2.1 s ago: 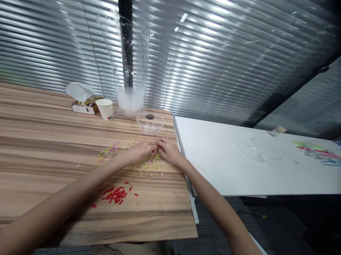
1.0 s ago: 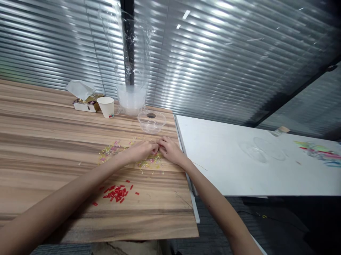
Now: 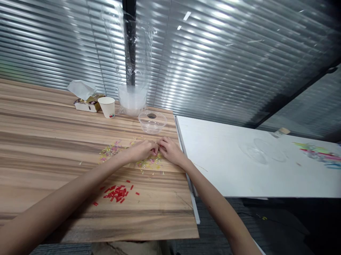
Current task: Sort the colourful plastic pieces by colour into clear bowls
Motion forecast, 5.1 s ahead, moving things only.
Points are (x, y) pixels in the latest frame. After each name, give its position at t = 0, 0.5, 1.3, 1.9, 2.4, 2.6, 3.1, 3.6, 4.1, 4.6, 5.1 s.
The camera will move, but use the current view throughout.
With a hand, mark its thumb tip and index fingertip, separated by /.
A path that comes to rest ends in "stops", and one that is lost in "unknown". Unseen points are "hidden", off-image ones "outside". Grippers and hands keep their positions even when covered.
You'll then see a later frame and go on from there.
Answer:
left hand: (152, 152)/(155, 155) (152, 152)/(155, 156) (152, 152)/(155, 156) (152, 153)/(154, 155) (153, 152)/(154, 155) (152, 152)/(154, 156) (158, 151)/(157, 153) (160, 160)/(158, 160) (162, 149)/(165, 165) (154, 166)/(156, 164) (121, 172)/(123, 173)

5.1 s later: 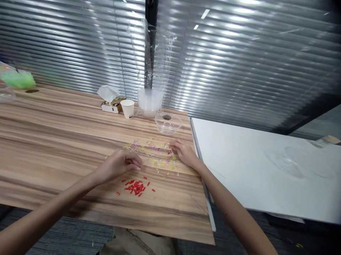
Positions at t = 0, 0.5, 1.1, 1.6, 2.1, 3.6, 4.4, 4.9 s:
left hand: (139, 168)/(140, 168) (132, 175)/(139, 173) (167, 151)/(168, 153) (165, 149)/(165, 151) (127, 180)/(129, 182) (145, 175)/(144, 180) (133, 178)/(139, 171) (139, 172)/(136, 175)
right hand: (176, 147)/(169, 148) (175, 147)/(169, 147) (172, 149)/(170, 149) (173, 146)/(173, 148) (179, 141)/(175, 141) (177, 146)/(174, 148) (170, 144)/(166, 144) (170, 131)/(169, 131)

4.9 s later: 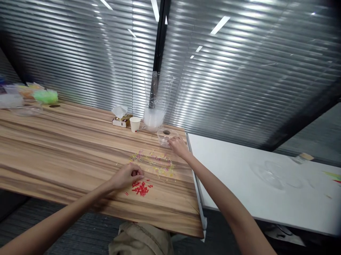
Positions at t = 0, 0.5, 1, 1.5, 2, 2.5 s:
clear plastic bowl: (168, 138) (171, 144) (192, 198) outside outside outside
left hand: (144, 177)/(141, 180) (141, 168)/(140, 174) (143, 189)/(151, 181) (147, 198)/(156, 187) (153, 194)/(161, 184) (153, 191)/(162, 184)
right hand: (170, 144)/(169, 144) (177, 148)/(174, 148) (218, 222)/(206, 219) outside outside outside

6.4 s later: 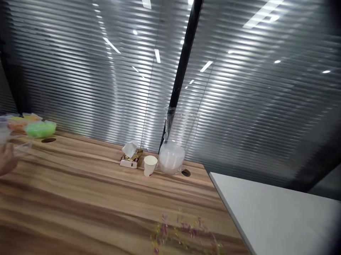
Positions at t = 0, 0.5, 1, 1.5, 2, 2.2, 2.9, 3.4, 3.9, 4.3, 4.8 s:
clear plastic bowl: hidden hidden hidden outside outside outside (228, 197) (217, 180) stops

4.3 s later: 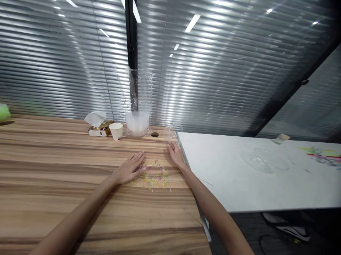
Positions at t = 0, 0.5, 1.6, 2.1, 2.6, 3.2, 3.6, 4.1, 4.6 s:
clear plastic bowl: (174, 134) (173, 134) (166, 135) (168, 133) (166, 131) (166, 134) (167, 137) stops
left hand: (145, 169)/(147, 156) (145, 176)/(150, 159) (152, 188)/(156, 168) (149, 182)/(147, 164) (149, 184)/(149, 166) (152, 184)/(152, 166) (133, 159)/(134, 152) (132, 158)/(132, 152) (138, 161)/(138, 151)
right hand: (169, 145)/(169, 140) (169, 145)/(169, 140) (168, 145)/(167, 142) (168, 144)/(168, 143) (167, 143)/(168, 142) (169, 142)/(169, 139) (176, 142)/(172, 141) stops

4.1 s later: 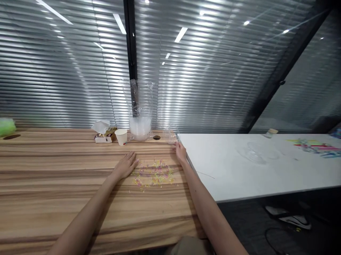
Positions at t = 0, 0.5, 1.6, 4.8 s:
left hand: (139, 161)/(137, 155) (144, 162)/(143, 154) (135, 180)/(140, 167) (135, 170)/(136, 158)

